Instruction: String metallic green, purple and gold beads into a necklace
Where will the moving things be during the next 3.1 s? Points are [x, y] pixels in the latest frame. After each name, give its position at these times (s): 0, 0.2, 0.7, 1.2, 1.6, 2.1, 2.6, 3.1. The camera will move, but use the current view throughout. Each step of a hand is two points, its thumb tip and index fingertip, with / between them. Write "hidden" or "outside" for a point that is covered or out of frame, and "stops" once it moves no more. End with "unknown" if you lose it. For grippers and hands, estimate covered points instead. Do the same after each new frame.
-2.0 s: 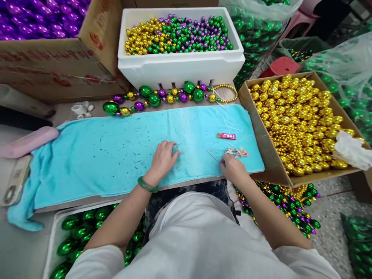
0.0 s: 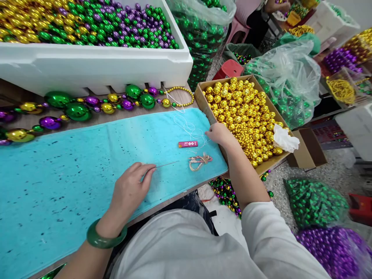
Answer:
long thin beading needle: [163, 165] [163, 166] [164, 167] [164, 167] [150, 159] [149, 155] [136, 164] [119, 164]
long white thread: [191, 128] [190, 129] [189, 122] [182, 121] [185, 119] [177, 131] [179, 138] [178, 140]
left hand: [154, 169]/[156, 168] [153, 169]/[155, 168] [153, 171]/[155, 170] [154, 171]/[158, 170] [147, 168]/[149, 167] [153, 155]/[161, 154] [142, 160]/[146, 160] [127, 163]/[135, 163]
right hand: [207, 135]/[207, 136] [202, 135]/[202, 136] [188, 108]/[188, 109] [191, 131]/[183, 133] [192, 121]/[190, 123] [168, 142]/[165, 145] [167, 177]/[165, 180] [168, 179]/[165, 183]

